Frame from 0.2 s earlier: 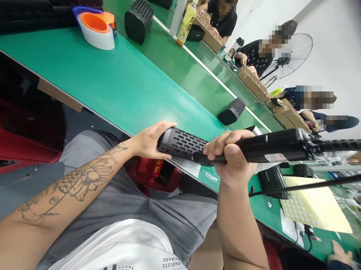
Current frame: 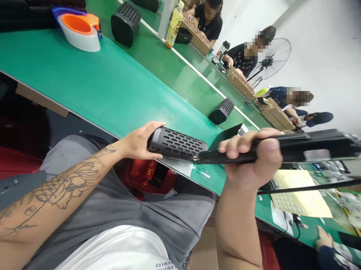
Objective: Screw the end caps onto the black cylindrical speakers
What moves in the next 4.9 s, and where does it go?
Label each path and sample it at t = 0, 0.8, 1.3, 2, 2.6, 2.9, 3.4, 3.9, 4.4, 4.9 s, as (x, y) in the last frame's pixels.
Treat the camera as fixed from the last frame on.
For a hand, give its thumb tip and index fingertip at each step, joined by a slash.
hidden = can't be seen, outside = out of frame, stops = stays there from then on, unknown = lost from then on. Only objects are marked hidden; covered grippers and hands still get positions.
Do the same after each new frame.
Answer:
black electric screwdriver: (276, 149) (295, 165) (238, 136) (202, 126) (299, 133) (278, 149) (300, 168) (277, 168) (271, 170) (272, 172)
black cylindrical speaker: (178, 146) (179, 146) (175, 142) (172, 141) (173, 146) (175, 157) (175, 146) stops
left hand: (160, 156)/(166, 124) (160, 154)/(165, 123) (163, 156)/(168, 124) (165, 159)/(169, 125) (163, 162)/(153, 134) (167, 202)/(180, 198) (175, 158)/(195, 145) stops
right hand: (264, 135)/(257, 137) (285, 147)/(283, 154) (207, 115)/(213, 120) (169, 116)/(184, 123) (283, 113)/(281, 120) (276, 132)/(273, 141) (293, 152)/(292, 157) (256, 153)/(256, 155) (241, 156)/(245, 160) (242, 158)/(245, 162)

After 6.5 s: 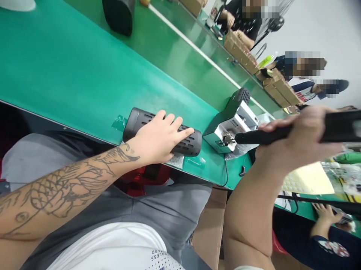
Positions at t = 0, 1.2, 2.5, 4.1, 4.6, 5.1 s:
black electric screwdriver: hidden (265, 136) (292, 126) hidden hidden (289, 121)
black cylindrical speaker: (164, 133) (169, 142) (167, 141) hidden (158, 143) (167, 138)
left hand: (173, 152)/(190, 132) (175, 112)/(174, 106) (173, 112)/(173, 106) unknown

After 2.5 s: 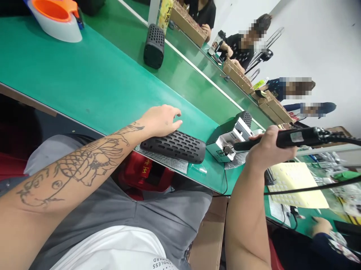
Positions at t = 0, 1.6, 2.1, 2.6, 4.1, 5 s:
black electric screwdriver: (279, 140) (195, 116) (192, 121) (276, 135) (257, 177) (282, 176)
black cylindrical speaker: (174, 146) hidden (164, 147) (175, 142) (210, 93) (210, 93)
black cylindrical speaker: (155, 46) (155, 46) (155, 46) (155, 46) (176, 56) (176, 149)
right hand: (270, 127)/(275, 134) (158, 110)/(172, 115) (143, 121)/(161, 124) (269, 120)/(268, 128) (250, 167)/(247, 167) (256, 158)/(256, 159)

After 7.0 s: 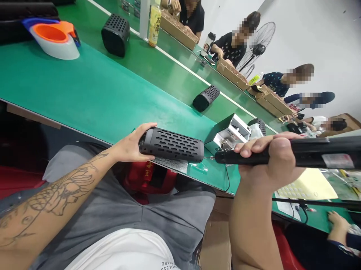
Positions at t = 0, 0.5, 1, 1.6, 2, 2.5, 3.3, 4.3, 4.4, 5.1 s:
black electric screwdriver: (293, 153) (235, 136) (222, 137) (277, 128) (266, 137) (241, 135) (181, 121) (264, 136) (265, 136) (280, 157)
black cylindrical speaker: (172, 146) (173, 145) (172, 145) (174, 146) (173, 145) (170, 145) (164, 144) (181, 149) (181, 149) (172, 144)
left hand: (152, 155)/(157, 125) (153, 156)/(158, 126) (153, 157)/(158, 127) (154, 158)/(156, 128) (154, 157)/(156, 128) (155, 158)/(158, 128) (157, 157)/(159, 128) (176, 202)/(187, 198) (180, 189)/(196, 190) (169, 157)/(178, 132)
right hand: (272, 135)/(273, 141) (211, 124)/(216, 129) (191, 129)/(203, 132) (261, 116)/(264, 122) (258, 123)/(260, 131) (200, 123)/(206, 128) (140, 120)/(160, 124) (255, 122)/(256, 129) (255, 122)/(255, 130) (254, 144)/(254, 146)

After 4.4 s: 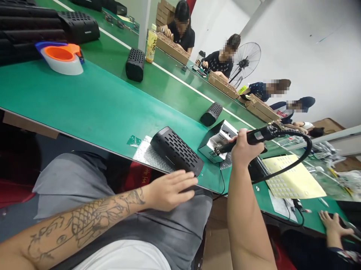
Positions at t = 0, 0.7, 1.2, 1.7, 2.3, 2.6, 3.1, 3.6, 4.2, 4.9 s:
black electric screwdriver: (251, 138) (256, 153) (235, 144) (232, 144) (252, 135) (251, 139) (227, 138) (209, 132) (202, 137) (250, 138)
black cylindrical speaker: (177, 152) (168, 149) (168, 149) (168, 149) (168, 148) (168, 148) (170, 149) (170, 148) (169, 149) (172, 150)
left hand: (177, 193)/(192, 193) (165, 161)/(174, 137) (167, 161)/(174, 137) (167, 161)/(174, 137) (168, 159)/(174, 138) (168, 161)/(174, 138) (166, 162)/(174, 139) (167, 161)/(173, 141) (167, 161)/(171, 147) (178, 157)/(176, 142)
right hand: (241, 126)/(242, 133) (235, 142)/(237, 145) (214, 136)/(220, 140) (208, 138)/(214, 144) (242, 125)/(243, 131) (241, 130)/(243, 134) (203, 128)/(209, 132) (181, 126)/(195, 132) (173, 134)/(185, 139) (244, 123)/(244, 132)

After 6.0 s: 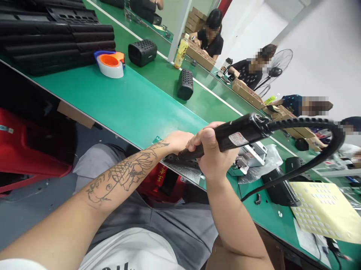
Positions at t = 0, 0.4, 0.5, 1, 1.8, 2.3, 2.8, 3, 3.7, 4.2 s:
black electric screwdriver: (226, 137) (217, 138) (216, 138) (244, 141) (285, 162) (278, 168) (269, 175) (288, 189) (318, 194) (282, 176)
black cylindrical speaker: hidden hidden hidden (187, 159) (201, 128) (218, 105) (219, 111) stops
black cylindrical speaker: (185, 84) (185, 84) (185, 84) (185, 84) (185, 84) (185, 84) (211, 78) (214, 82) (187, 157) (187, 158)
right hand: (204, 126)/(205, 131) (190, 132)/(197, 135) (190, 134)/(196, 136) (219, 130)/(221, 135) (280, 146)/(278, 155) unknown

